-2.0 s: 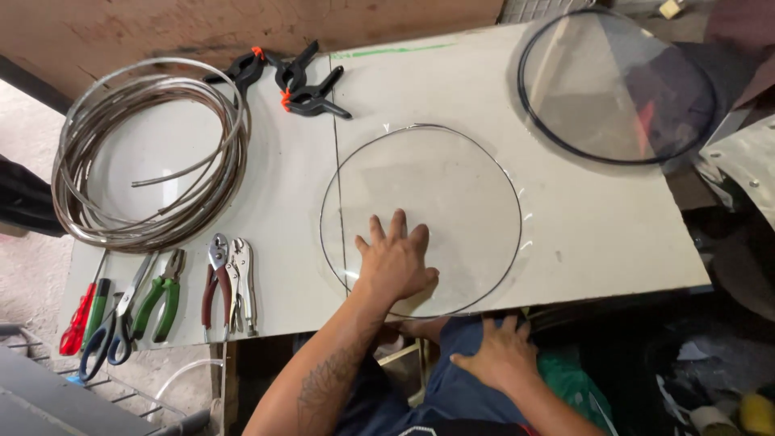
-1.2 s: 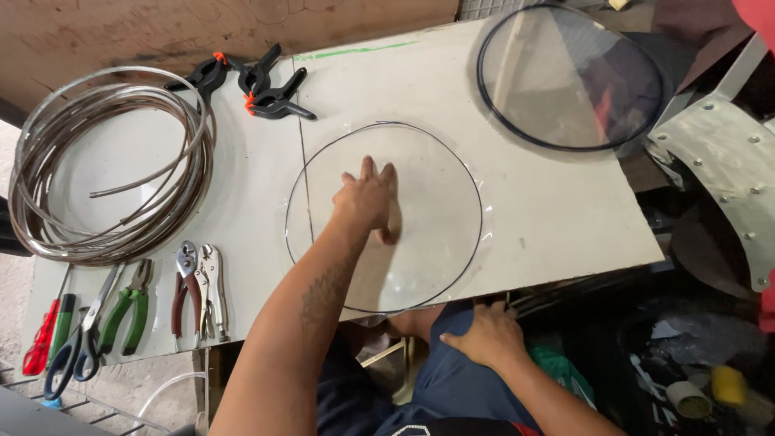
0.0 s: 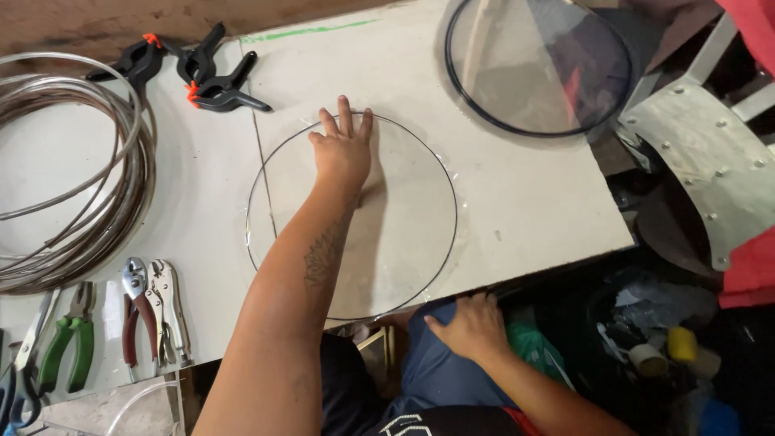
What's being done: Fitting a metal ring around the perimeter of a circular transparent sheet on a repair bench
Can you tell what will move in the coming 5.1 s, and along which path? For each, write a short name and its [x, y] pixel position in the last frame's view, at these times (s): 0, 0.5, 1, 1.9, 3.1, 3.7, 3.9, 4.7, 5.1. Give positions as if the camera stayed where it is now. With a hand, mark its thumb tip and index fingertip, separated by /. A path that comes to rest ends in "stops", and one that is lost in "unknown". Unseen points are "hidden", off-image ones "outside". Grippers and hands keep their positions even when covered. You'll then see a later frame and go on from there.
clear round sheet with thin metal ring: [352, 216] [360, 220] [354, 228] [348, 227] [366, 212] [359, 216] [363, 210] [375, 199] [374, 205]
left hand: [352, 168]/[367, 113] [370, 245]/[356, 206] [400, 347]/[389, 316] [391, 335]/[388, 318] [365, 311]/[367, 300] [366, 312]/[352, 313] [367, 309]/[354, 305] [370, 300]/[356, 302] [367, 302]/[356, 294]
right hand: [428, 320]/[462, 302] [423, 308]/[451, 301] [470, 334]/[475, 342] [403, 317]/[407, 310] [379, 315]/[379, 306] [387, 311]/[396, 308] [384, 303]/[397, 301] [385, 306]/[394, 302] [383, 300]/[393, 294]

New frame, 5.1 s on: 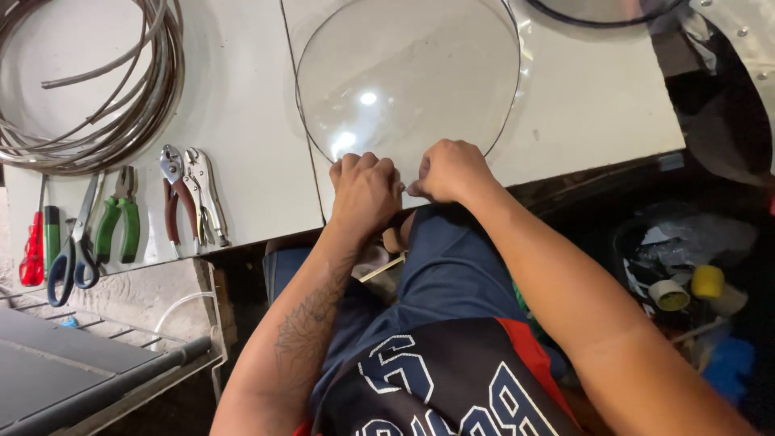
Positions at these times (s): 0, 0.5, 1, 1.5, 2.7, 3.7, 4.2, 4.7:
left hand: [397, 190]/[387, 183] [396, 190]/[392, 188] [400, 187]/[390, 184] [402, 184]/[396, 184] [395, 205]/[397, 197] [396, 197]/[393, 194] [403, 202]/[393, 202] [400, 198]/[394, 195]
right hand: [414, 187]/[425, 182] [428, 194]/[433, 189] [418, 188]/[429, 187] [418, 188]/[426, 184] [414, 206]/[416, 198] [412, 194]/[422, 190] [421, 206]/[429, 200] [417, 198]/[425, 194]

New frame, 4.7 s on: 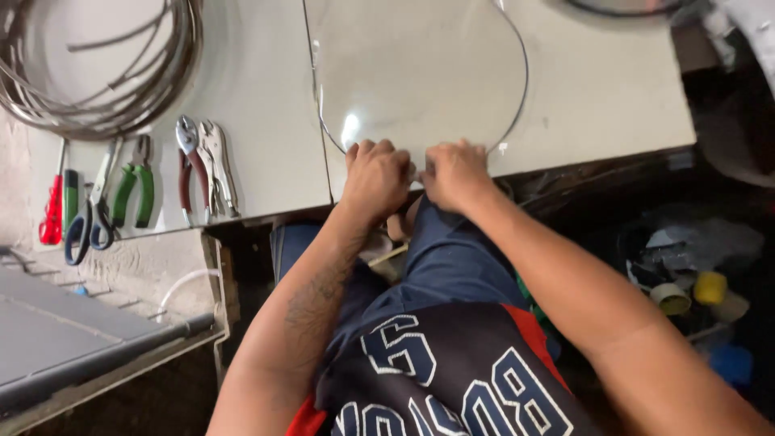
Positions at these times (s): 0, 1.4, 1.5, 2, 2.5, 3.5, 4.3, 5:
left hand: [407, 177]/[401, 173] [420, 167]/[410, 162] [421, 175]/[413, 167] [415, 181]/[402, 180] [412, 174]/[409, 172] [420, 167]/[413, 165] [413, 170]/[405, 165] [419, 168]/[414, 159]
right hand: [424, 179]/[432, 175] [444, 171]/[450, 170] [449, 182]/[455, 173] [436, 183]/[444, 178] [429, 177]/[441, 176] [435, 168]/[445, 168] [451, 175]/[453, 168] [432, 165]/[445, 165]

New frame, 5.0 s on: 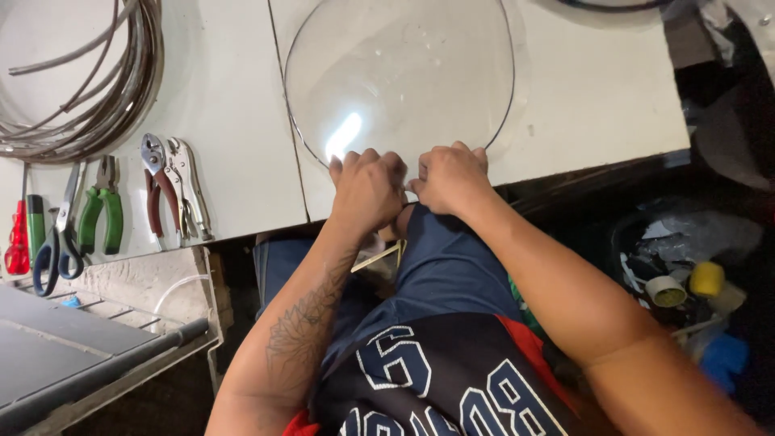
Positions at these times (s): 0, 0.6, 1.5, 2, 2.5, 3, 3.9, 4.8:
clear round sheet with thin metal ring: [398, 78] [416, 76] [412, 82] [405, 81] [405, 78] [388, 74] [419, 75] [417, 72]
left hand: [398, 187]/[393, 177] [398, 197]/[390, 188] [383, 196]/[375, 192] [391, 192]/[383, 188] [384, 189]/[380, 182] [378, 189]/[369, 186] [380, 194]/[375, 187] [402, 185]/[396, 176]
right hand: [412, 183]/[427, 182] [425, 195]/[429, 188] [420, 210]/[423, 196] [417, 194]/[425, 193] [406, 189]/[416, 189] [407, 195]/[410, 186] [412, 212]/[413, 195] [413, 181]/[435, 176]

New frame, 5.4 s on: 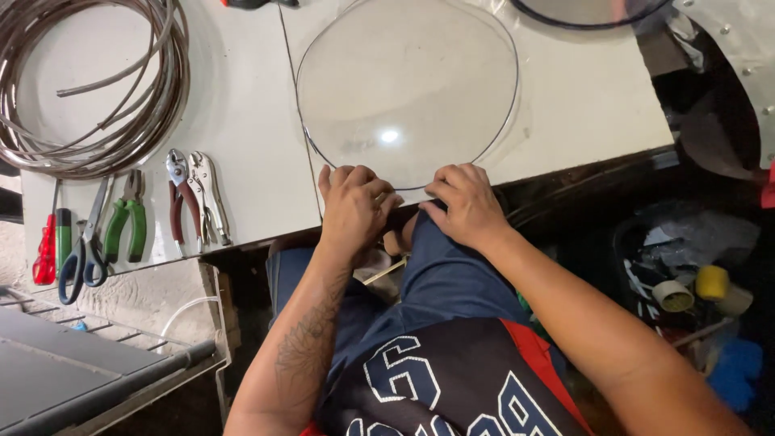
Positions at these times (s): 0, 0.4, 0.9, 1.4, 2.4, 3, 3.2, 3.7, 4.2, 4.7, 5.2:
left hand: [393, 198]/[386, 193] [395, 184]/[383, 182] [404, 188]/[400, 180] [401, 191]/[395, 185] [401, 181]/[397, 177] [392, 195]/[384, 190] [394, 191]/[382, 189] [398, 183]/[395, 178] [385, 197]/[381, 190] [393, 197]/[389, 191] [397, 184]/[383, 178]
right hand: [424, 203]/[430, 192] [412, 186]/[427, 184] [406, 180]/[420, 178] [422, 195]/[429, 186] [413, 179]/[425, 178] [413, 197]/[419, 193] [414, 193]/[422, 189] [417, 185]/[423, 183] [424, 203]/[426, 193] [420, 185]/[425, 184] [415, 185]/[426, 184]

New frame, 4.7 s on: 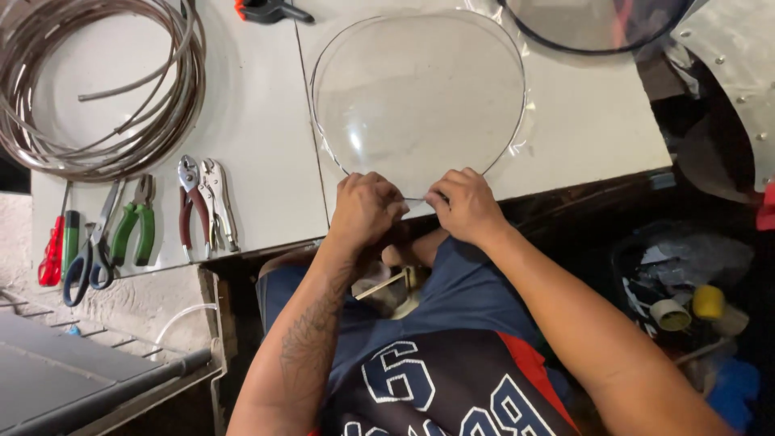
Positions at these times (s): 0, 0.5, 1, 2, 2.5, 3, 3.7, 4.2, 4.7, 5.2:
clear round sheet with thin metal ring: [418, 105] [417, 99] [420, 102] [416, 99] [412, 96] [424, 104] [429, 114] [425, 114] [434, 127] [412, 95]
left hand: [400, 207]/[396, 201] [405, 194]/[391, 188] [409, 201]/[404, 194] [398, 193]/[393, 191] [397, 191]/[394, 187] [379, 211]/[371, 186] [453, 181]/[444, 145] [448, 185]/[436, 151] [447, 157]/[422, 146] [421, 146]/[409, 115]
right hand: [427, 195]/[432, 195] [422, 196]/[433, 195] [421, 194]/[434, 194] [420, 196]/[430, 193] [420, 191]/[429, 191] [440, 272]/[442, 246] [456, 282]/[465, 242] [442, 255]/[463, 219] [446, 245]/[474, 221] [446, 238]/[476, 210]

